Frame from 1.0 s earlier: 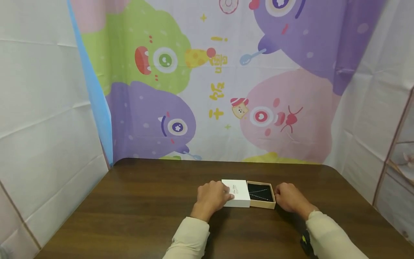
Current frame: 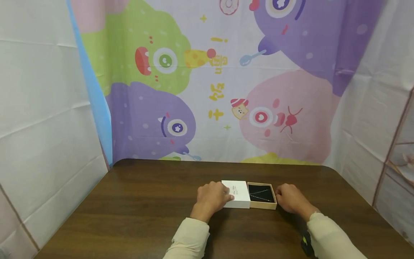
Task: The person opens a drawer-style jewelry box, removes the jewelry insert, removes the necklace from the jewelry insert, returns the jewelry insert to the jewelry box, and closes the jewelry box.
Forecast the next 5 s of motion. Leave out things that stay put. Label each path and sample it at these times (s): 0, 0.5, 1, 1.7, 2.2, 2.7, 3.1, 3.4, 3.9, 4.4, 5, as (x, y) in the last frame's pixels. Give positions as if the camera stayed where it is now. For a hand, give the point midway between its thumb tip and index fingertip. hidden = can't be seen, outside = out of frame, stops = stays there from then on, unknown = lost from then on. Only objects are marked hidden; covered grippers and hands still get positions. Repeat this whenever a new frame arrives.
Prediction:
left hand: (228, 191) (225, 195) (226, 195) (228, 193) (230, 190) (229, 190) (230, 187) (230, 186) (235, 187) (238, 188) (240, 188)

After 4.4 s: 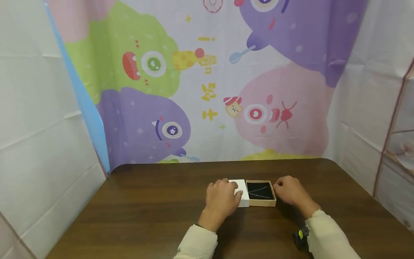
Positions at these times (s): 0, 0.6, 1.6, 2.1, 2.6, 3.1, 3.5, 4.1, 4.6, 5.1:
right hand: (270, 184) (270, 184) (261, 186) (263, 191) (263, 191) (265, 192) (267, 191) (268, 188) (267, 185) (266, 184)

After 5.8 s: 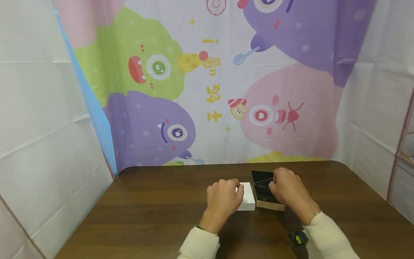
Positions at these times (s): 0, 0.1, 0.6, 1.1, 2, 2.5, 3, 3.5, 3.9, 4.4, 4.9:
black foam jewelry insert: (263, 183) (263, 183) (261, 183) (259, 184) (257, 185) (257, 184) (255, 185) stops
thin silver necklace: (261, 184) (260, 184) (258, 185) (257, 184) (255, 188) (255, 189) (253, 189) (251, 189) (248, 186) (248, 182) (248, 181)
right hand: (270, 181) (269, 181) (267, 181) (266, 180) (262, 177) (259, 175) (255, 175) (253, 175) stops

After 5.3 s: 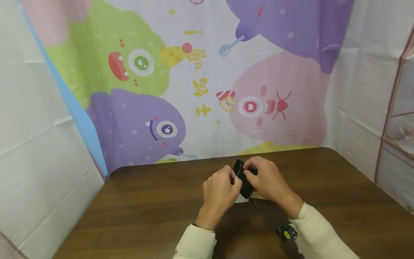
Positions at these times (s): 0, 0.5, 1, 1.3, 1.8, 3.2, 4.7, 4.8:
black foam jewelry insert: (244, 178) (243, 175) (245, 172) (246, 170) (246, 168) (243, 177) (232, 190) (232, 191)
thin silver necklace: (238, 175) (236, 177) (236, 176) (236, 174) (233, 172) (229, 175) (224, 172) (224, 172)
left hand: (231, 176) (228, 172) (229, 168) (226, 164) (223, 160) (219, 156) (215, 154) (215, 154)
right hand: (241, 168) (242, 167) (244, 162) (247, 157) (248, 157) (241, 165) (232, 177) (231, 178)

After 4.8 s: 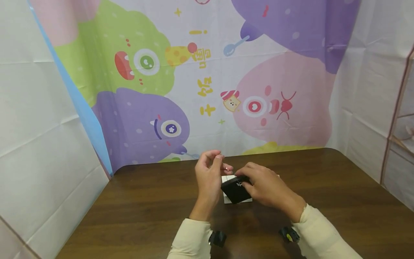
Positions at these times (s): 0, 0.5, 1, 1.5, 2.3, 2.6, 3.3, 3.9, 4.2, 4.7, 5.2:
black foam jewelry insert: (236, 190) (236, 191) (236, 192) (236, 193) (235, 194) (236, 194) (239, 192) (241, 190) (243, 187) stops
thin silver necklace: (228, 171) (228, 171) (227, 169) (227, 168) (224, 165) (224, 163) (222, 164) (227, 174) (241, 175) stops
left hand: (219, 153) (219, 152) (218, 151) (216, 149) (208, 146) (206, 146) (201, 145) (222, 153) (235, 167) (238, 175) (234, 172)
right hand: (235, 177) (234, 179) (233, 179) (233, 179) (233, 179) (233, 179) (236, 176) (238, 174) (241, 171) stops

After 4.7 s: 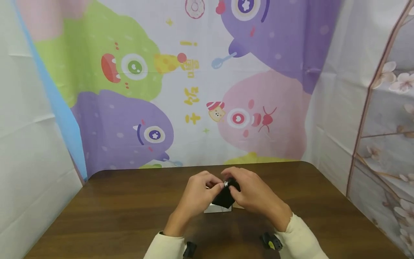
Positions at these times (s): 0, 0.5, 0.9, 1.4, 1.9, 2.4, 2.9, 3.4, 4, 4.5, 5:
thin silver necklace: (225, 184) (223, 184) (215, 186) (207, 190) (212, 192) (210, 192) (203, 183) (191, 183) (187, 186) (187, 190) (189, 194)
left hand: (220, 183) (217, 180) (212, 176) (205, 171) (208, 172) (207, 172) (199, 169) (188, 167) (185, 169) (183, 172) (183, 173)

